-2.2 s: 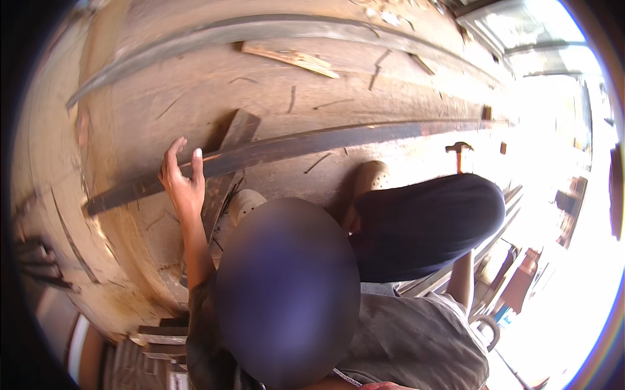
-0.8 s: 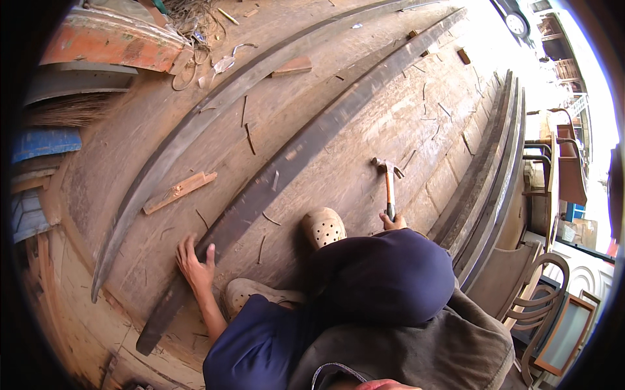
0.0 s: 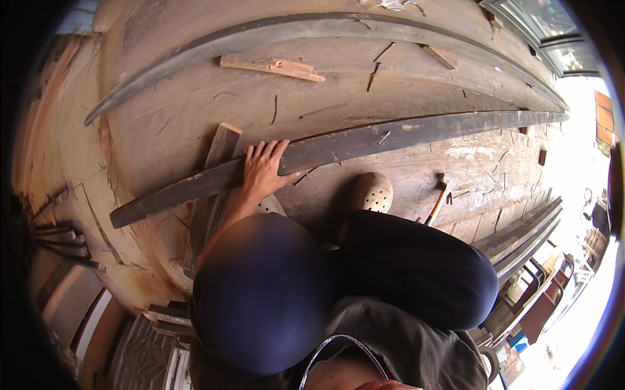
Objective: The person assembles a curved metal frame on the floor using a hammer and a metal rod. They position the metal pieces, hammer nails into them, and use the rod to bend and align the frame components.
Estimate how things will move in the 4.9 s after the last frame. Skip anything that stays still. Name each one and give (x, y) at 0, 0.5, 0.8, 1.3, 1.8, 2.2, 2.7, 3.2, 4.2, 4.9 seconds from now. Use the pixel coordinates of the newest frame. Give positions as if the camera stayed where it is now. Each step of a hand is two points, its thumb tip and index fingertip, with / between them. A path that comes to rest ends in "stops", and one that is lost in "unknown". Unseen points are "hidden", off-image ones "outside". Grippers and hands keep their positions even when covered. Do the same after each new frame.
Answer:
long dark wooden beam: (342, 145) (322, 152) (315, 153) (315, 153) (315, 153) (319, 148) (313, 150) (318, 151) (351, 136) (360, 136)
orange-handled claw hammer: (436, 207) (454, 204) (413, 188) (397, 162) (391, 173) (401, 151) (413, 153) (399, 170) (414, 144) (417, 144)
left hand: (295, 175)/(284, 139) (256, 177)/(241, 158) (322, 185)/(312, 155) (326, 203)/(319, 173) (360, 189)/(352, 152) (363, 162)/(364, 148) (364, 165)/(365, 148) (356, 176)/(356, 155) (366, 171)/(370, 145) (342, 175)/(321, 133)
right hand: (425, 228)/(426, 238) (438, 237)/(444, 246) (444, 217)/(459, 210) (432, 174)/(452, 170) (422, 181)/(447, 184) (424, 152)/(454, 156) (515, 133)/(490, 135) (528, 204)/(497, 192) (478, 118)/(487, 122) (459, 158)/(477, 140)

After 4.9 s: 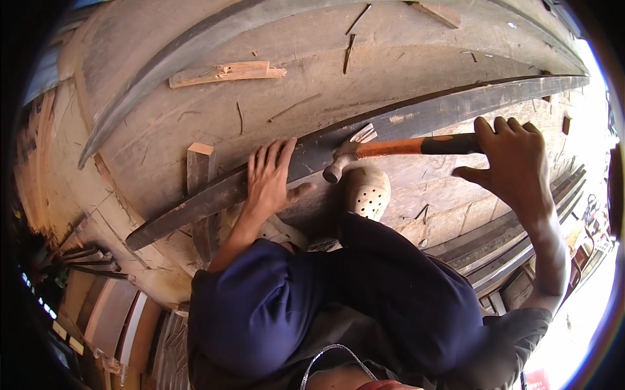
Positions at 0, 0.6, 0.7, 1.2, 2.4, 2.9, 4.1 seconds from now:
long dark wooden beam: (334, 139) (342, 146) (343, 144) (337, 143) (353, 147) (322, 152) (566, 81)
orange-handled claw hammer: (405, 146) (412, 180) (411, 178) (429, 141) (397, 121) (359, 217) (455, 206)
left hand: (319, 187)/(291, 139) (305, 184)/(286, 149) (306, 183)/(288, 147) (309, 180)/(288, 142) (311, 174)/(292, 139) (274, 202)/(242, 158) (274, 197)/(249, 160)
right hand: (462, 163)/(489, 138) (469, 177)/(489, 152) (473, 183)/(493, 152) (476, 136)/(503, 118) (448, 119)/(460, 107) (389, 261)/(414, 245) (450, 235)/(441, 240)

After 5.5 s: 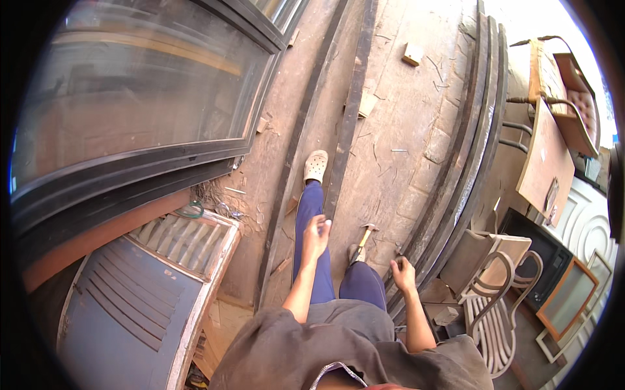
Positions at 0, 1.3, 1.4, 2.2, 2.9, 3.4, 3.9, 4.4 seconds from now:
ribbed steel crowbar rod: hidden hidden hidden (326, 85) (315, 133) (275, 229) (253, 312) (338, 322)
left hand: (329, 221)/(323, 216) (334, 156)/(327, 153) (329, 155)/(322, 153) (320, 170)/(312, 167) (323, 146)/(324, 151) (267, 223)/(283, 235) (241, 332)/(228, 307) (377, 353)/(376, 355)
right hand: (391, 260)/(396, 263) (295, 93)/(298, 99) (307, 90)/(307, 99) (321, 109)/(318, 116) (327, 166)/(336, 183) (339, 221)/(318, 185) (276, 307)/(295, 304) (315, 306)/(320, 314)

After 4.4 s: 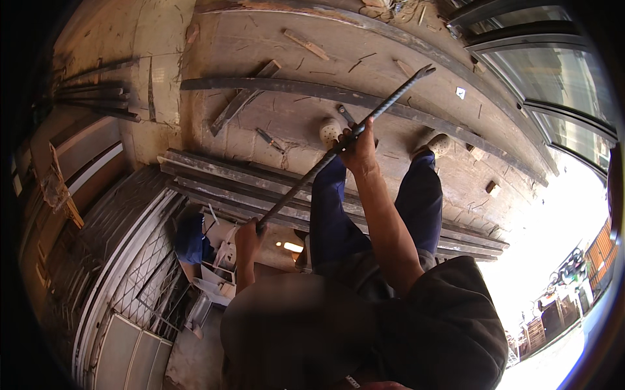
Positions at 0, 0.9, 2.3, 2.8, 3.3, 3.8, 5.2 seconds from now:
ribbed steel crowbar rod: (332, 153) (279, 131) (267, 107) (257, 106) (260, 98) (252, 115) (266, 95)
left hand: (270, 226)/(259, 225) (246, 178)/(232, 167) (211, 130)/(209, 122) (204, 124)/(203, 118) (210, 106)/(209, 103) (208, 139)/(202, 137) (219, 101)/(216, 98)
right hand: (373, 119)/(350, 125) (298, 116)/(293, 118) (260, 107)/(259, 113) (227, 107)/(229, 115) (230, 96)/(227, 102) (267, 111)/(259, 115) (278, 106)/(279, 113)

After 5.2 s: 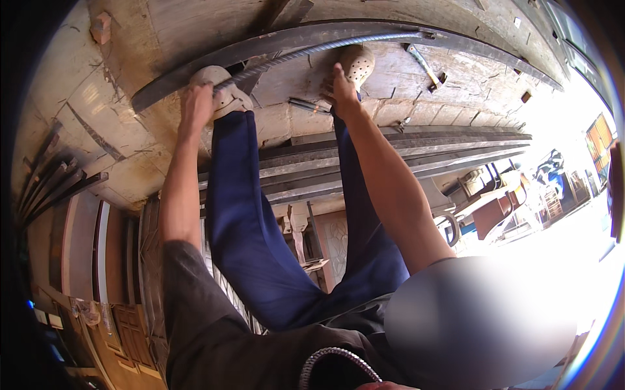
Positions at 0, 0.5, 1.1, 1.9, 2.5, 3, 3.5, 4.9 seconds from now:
long dark wooden beam: (395, 30) (395, 30) (395, 30) (395, 30) (393, 32) (366, 26) (377, 27) (377, 27)
ribbed steel crowbar rod: (308, 52) (375, 108) (393, 169) (425, 134) (419, 146) (426, 138) (368, 140) (396, 103)
left hand: (221, 93)/(211, 91) (269, 179)/(257, 177) (391, 280)/(379, 274) (295, 39)/(295, 47) (304, 25)/(297, 41) (310, 36)/(304, 50) (328, 97)/(339, 103) (304, 58)/(323, 66)
right hand: (338, 65)/(331, 72) (387, 82)/(384, 95) (377, 129)/(380, 141) (430, 161)/(432, 164) (430, 163)/(419, 173) (432, 161)/(434, 165) (373, 152)/(375, 148) (483, 166)/(493, 168)

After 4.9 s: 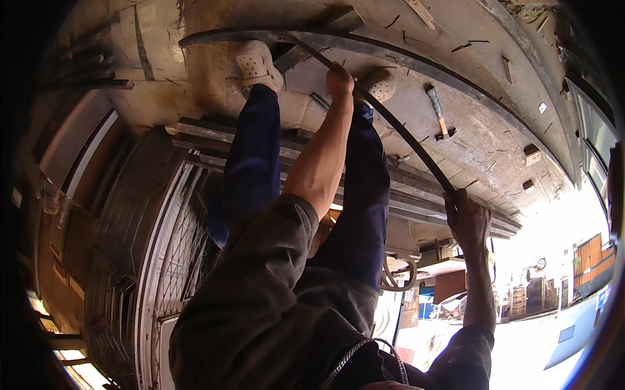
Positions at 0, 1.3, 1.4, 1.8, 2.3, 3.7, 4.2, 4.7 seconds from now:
ribbed steel crowbar rod: (391, 119) (398, 67) (396, 64) (399, 62) (401, 69) (399, 69) (390, 81) (412, 177)
left hand: (335, 61)/(347, 74) (376, 72)/(367, 68) (372, 65)/(362, 61) (384, 43)/(373, 43) (386, 41)/(374, 44) (384, 43)/(376, 44) (371, 84)/(363, 81) (372, 187)/(370, 186)
right hand: (448, 195)/(457, 201) (463, 100)/(474, 99) (463, 96)/(474, 94) (448, 88)/(458, 79) (444, 92)/(456, 75) (447, 91)/(455, 76) (449, 122)/(455, 122) (431, 232)/(434, 238)

